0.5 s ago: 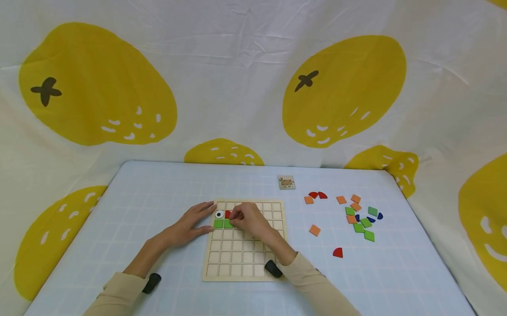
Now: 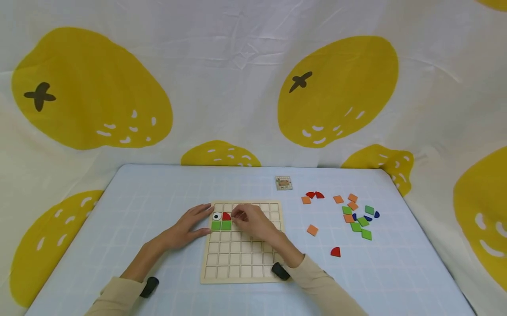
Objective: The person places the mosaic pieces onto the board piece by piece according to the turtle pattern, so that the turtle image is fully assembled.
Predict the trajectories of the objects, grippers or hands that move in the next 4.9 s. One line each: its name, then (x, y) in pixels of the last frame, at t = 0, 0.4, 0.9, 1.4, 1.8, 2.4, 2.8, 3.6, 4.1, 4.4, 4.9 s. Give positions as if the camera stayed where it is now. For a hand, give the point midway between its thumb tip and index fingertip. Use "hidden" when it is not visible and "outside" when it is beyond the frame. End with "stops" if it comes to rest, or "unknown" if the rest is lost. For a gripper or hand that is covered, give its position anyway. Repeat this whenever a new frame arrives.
green square tile: (356, 226) (356, 226) (356, 226) (356, 226) (356, 226) (356, 226) (356, 226) (352, 228) (342, 222) (327, 219) (305, 214)
right hand: (231, 220) (245, 217) (268, 216) (294, 214) (318, 215) (348, 223) (354, 229) (350, 230) (339, 224) (329, 219) (305, 215)

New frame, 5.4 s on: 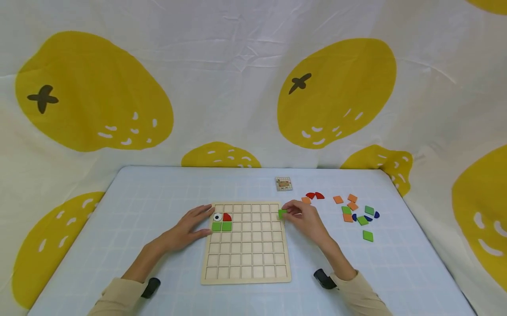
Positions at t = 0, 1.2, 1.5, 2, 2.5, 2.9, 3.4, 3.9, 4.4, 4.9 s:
green square tile: (282, 213) (233, 228) (228, 233) stops
right hand: (281, 215) (232, 230) (228, 234) (224, 237) (228, 235) (241, 234) (260, 231) (286, 230) (311, 235) (326, 246)

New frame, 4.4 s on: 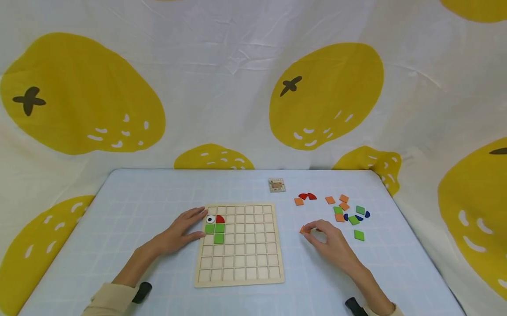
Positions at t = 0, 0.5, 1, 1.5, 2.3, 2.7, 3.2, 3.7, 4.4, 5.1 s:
red quarter-circle tile: (328, 252) (328, 252) (328, 252) (325, 250) (301, 235) (287, 229) (269, 228) (248, 230) (229, 240) (219, 251)
right hand: (304, 235) (319, 247) (326, 253) (322, 253) (299, 241) (284, 234) (267, 230) (247, 232) (225, 239) (214, 250)

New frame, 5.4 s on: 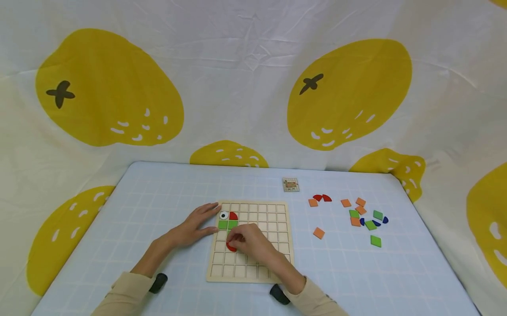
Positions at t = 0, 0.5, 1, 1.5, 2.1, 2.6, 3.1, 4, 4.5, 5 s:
orange square tile: (313, 203) (313, 203) (313, 203) (313, 203) (313, 203) (313, 203) (313, 203) (312, 202) (311, 204) (304, 208)
right hand: (226, 246) (226, 250) (227, 249) (238, 242) (262, 227) (284, 218) (303, 210) (312, 205) (310, 205) (303, 208)

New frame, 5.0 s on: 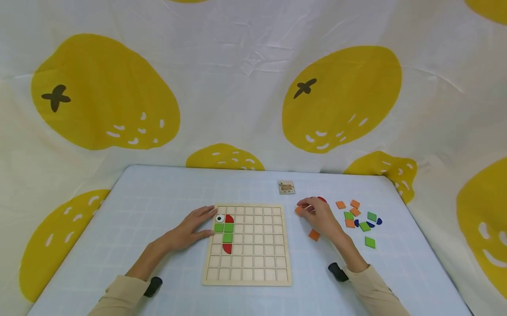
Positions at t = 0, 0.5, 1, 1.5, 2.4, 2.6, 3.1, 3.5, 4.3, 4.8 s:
orange square tile: (299, 211) (285, 214) (266, 218) (249, 225) (237, 238) stops
right hand: (299, 210) (285, 215) (266, 219) (248, 227) (236, 240) (236, 239) (239, 237) (253, 232) (288, 228) (306, 232)

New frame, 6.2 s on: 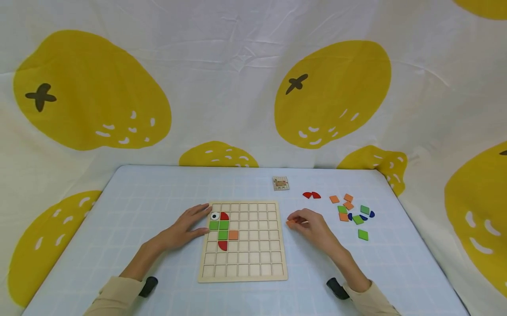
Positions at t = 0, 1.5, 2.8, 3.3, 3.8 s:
orange square tile: (291, 223) (241, 235) (232, 245) stops
right hand: (288, 225) (240, 236) (232, 247) (235, 243) (251, 233)

